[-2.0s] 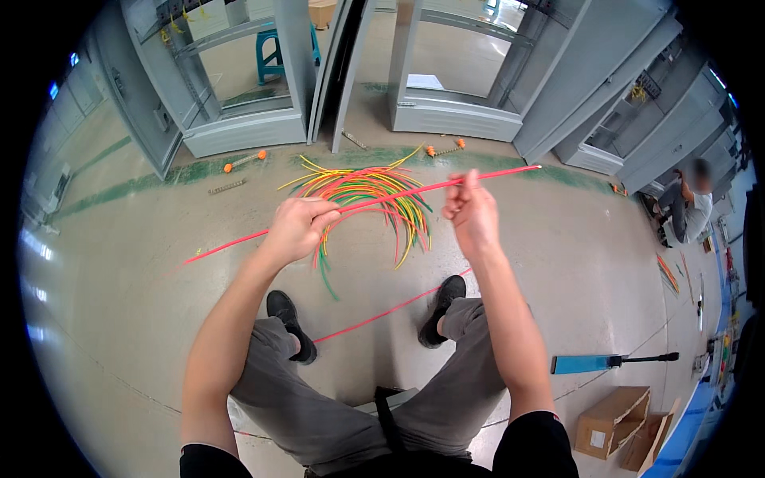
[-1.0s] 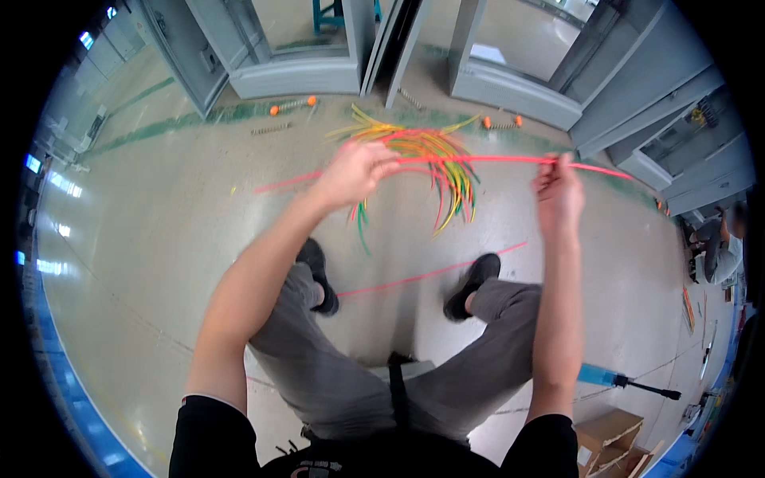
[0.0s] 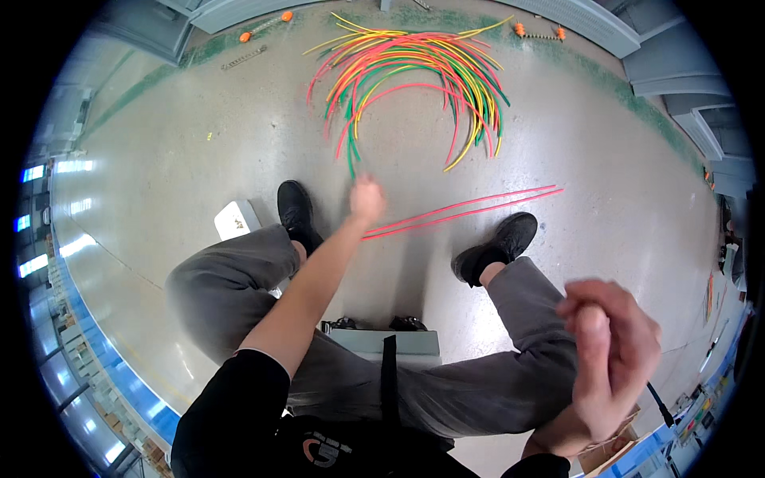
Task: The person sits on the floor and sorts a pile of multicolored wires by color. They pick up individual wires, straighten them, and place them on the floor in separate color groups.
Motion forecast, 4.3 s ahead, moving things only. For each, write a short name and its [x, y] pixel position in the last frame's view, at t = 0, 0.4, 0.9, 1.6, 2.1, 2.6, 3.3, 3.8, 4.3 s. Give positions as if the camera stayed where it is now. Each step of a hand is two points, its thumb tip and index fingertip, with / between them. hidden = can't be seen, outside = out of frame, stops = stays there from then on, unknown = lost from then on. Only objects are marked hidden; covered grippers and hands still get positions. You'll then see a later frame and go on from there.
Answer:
red wire: [409, 85] [416, 80] [498, 243] [430, 218] [380, 179] [392, 168] [454, 146] [428, 144] [461, 120]
left hand: [375, 194]/[372, 193] [351, 139]/[353, 141] [482, 180]/[457, 190] [372, 266]/[395, 259] [321, 239]/[332, 243] [357, 197]/[360, 188] [334, 171]/[325, 166] [367, 184]/[369, 189] [301, 197]/[319, 203]
right hand: [583, 300]/[574, 293] [587, 278]/[579, 271] [500, 188]/[489, 161] [591, 202]/[539, 196] [658, 178]/[621, 188] [637, 180]/[583, 175] [650, 161]/[619, 149] [611, 135]/[566, 145] [689, 174]/[659, 173]

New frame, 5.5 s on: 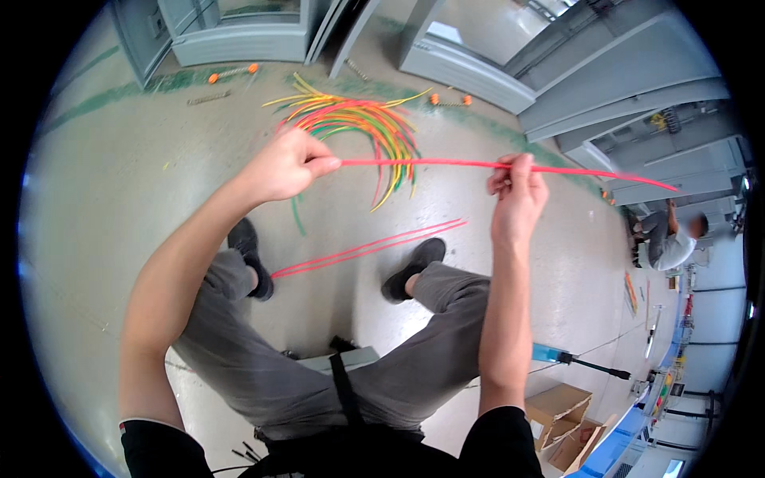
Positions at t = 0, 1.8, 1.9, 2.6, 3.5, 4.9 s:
red wire: [460, 163] [476, 169] [474, 170] [439, 147] [389, 142] [406, 153]
left hand: [333, 164]/[312, 173] [317, 170]/[315, 179] [317, 169]/[314, 178] [361, 149]/[358, 130] [360, 145]/[361, 136] [336, 160]/[333, 154]
right hand: [530, 154]/[504, 163] [539, 166]/[520, 172] [539, 167]/[519, 173] [485, 144]/[466, 146] [523, 150]/[502, 156] [584, 189]/[568, 186]

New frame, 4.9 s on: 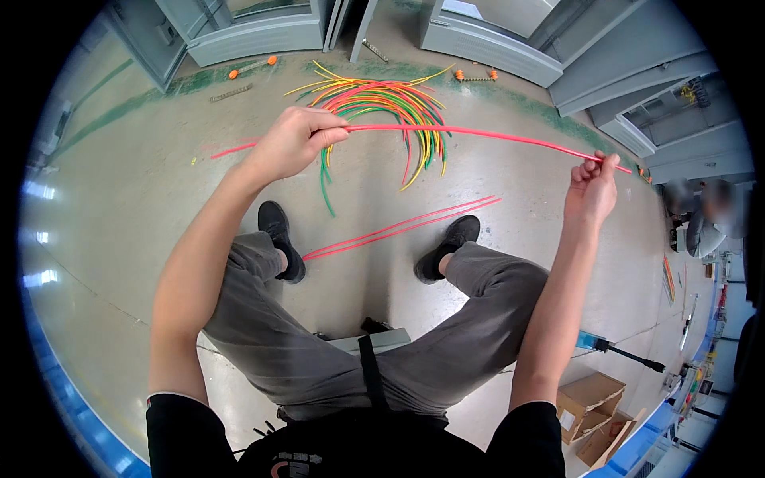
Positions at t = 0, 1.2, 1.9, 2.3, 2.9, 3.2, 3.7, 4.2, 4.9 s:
red wire: [430, 128] [384, 223] stops
yellow wire: hidden [412, 65] [529, 111] [429, 148] [408, 176] [393, 158] [391, 181] [394, 178] [387, 160]
left hand: [346, 134]/[345, 129] [409, 190]/[410, 185] [495, 158]/[495, 153] [358, 217]/[360, 210] [389, 189]/[385, 184] [402, 155]/[396, 173] [414, 165]/[402, 187] [418, 165]/[407, 182] [407, 149]/[395, 169]
right hand: [614, 156]/[597, 152] [567, 175]/[555, 173] [524, 124]/[528, 122] [531, 126]/[519, 127] [524, 122]/[511, 115] [456, 126]/[451, 132] [468, 126]/[457, 142] [458, 134]/[446, 146] [524, 113]/[508, 125]

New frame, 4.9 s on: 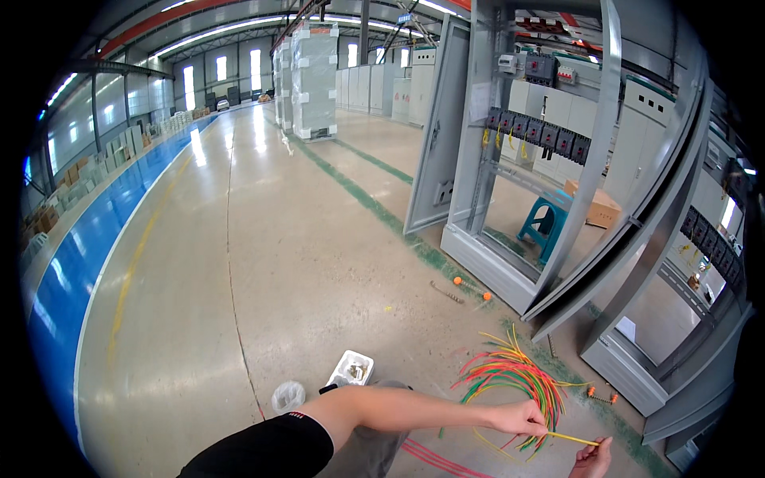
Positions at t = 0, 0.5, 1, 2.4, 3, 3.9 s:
yellow wire: [532, 431] [531, 430] [541, 423] [543, 431] [559, 442] [564, 443]
left hand: [544, 431]/[529, 438] [538, 430]/[529, 432] [544, 424]/[529, 429] [526, 430]/[523, 430] [523, 429]/[520, 427] [514, 426]/[511, 424]
right hand: [611, 435]/[599, 440] [600, 438]/[587, 441] [625, 443]/[615, 445] [590, 433]/[572, 439] [598, 441]/[588, 447] [593, 437]/[578, 444]

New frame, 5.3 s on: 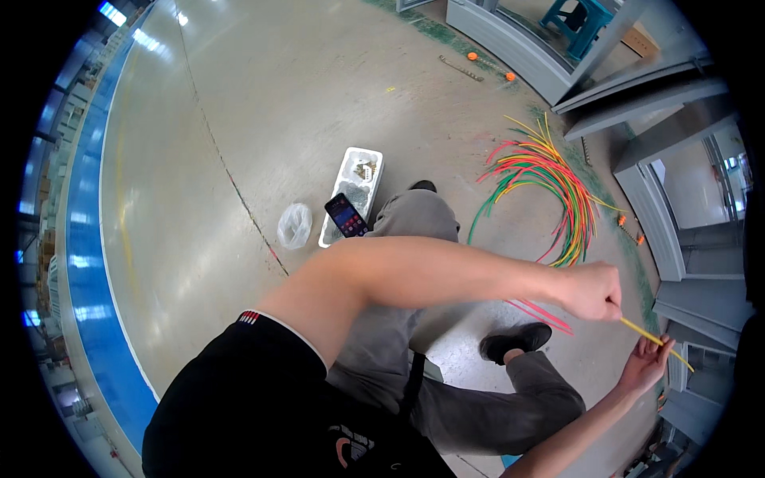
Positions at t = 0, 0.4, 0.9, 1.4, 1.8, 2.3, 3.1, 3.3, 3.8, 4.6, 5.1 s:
yellow wire: [628, 323] [635, 279] [640, 232] [653, 267] [555, 422] [458, 469] outside outside outside [618, 469] [649, 436]
left hand: [611, 316]/[604, 316] [626, 276]/[615, 278] [579, 184]/[582, 191] [550, 212]/[554, 218] [511, 404]/[510, 404] [434, 468]/[438, 464] [416, 441]/[417, 437] [401, 435]/[404, 434] [408, 435]/[410, 431] [535, 341]/[520, 340] [570, 279]/[564, 272]
right hand: [675, 343]/[664, 342] [682, 326]/[672, 317] [626, 205]/[605, 196] [614, 261]/[599, 255] [586, 431]/[590, 408] [547, 449]/[536, 444] [501, 444]/[488, 440] [479, 449]/[464, 443] [497, 465]/[484, 458] [630, 392]/[616, 388] [642, 366]/[631, 357]

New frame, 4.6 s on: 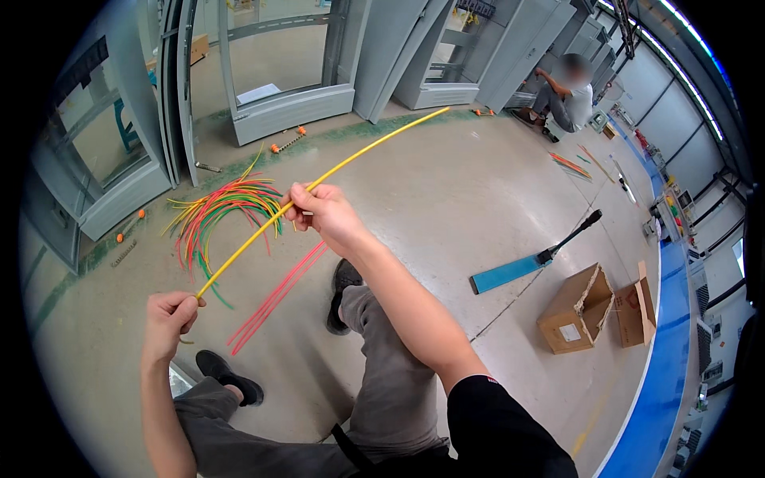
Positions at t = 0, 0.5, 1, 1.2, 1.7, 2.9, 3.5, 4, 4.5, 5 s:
yellow wire: [293, 203] [306, 167] [321, 156] [330, 163] [323, 169] [342, 176] [298, 200] [284, 263] stops
green wire: hidden hidden hidden hidden hidden hidden [187, 244] [187, 244] [195, 237] [189, 208]
left hand: [196, 299]/[202, 309] [196, 250]/[195, 252] [183, 252]/[187, 259] [191, 252]/[193, 258] [210, 257]/[212, 265] [200, 270]/[197, 278] [220, 265]/[224, 272] [259, 294]/[260, 301] [234, 313]/[235, 319] [269, 234]/[272, 232]
right hand: [295, 186]/[288, 204] [287, 170]/[280, 184] [314, 148]/[304, 165] [315, 158]/[307, 175] [314, 161]/[307, 180] [353, 159]/[347, 178] [312, 179]/[310, 195] [302, 182]/[301, 189] [297, 204]/[303, 204] [268, 197]/[269, 204]

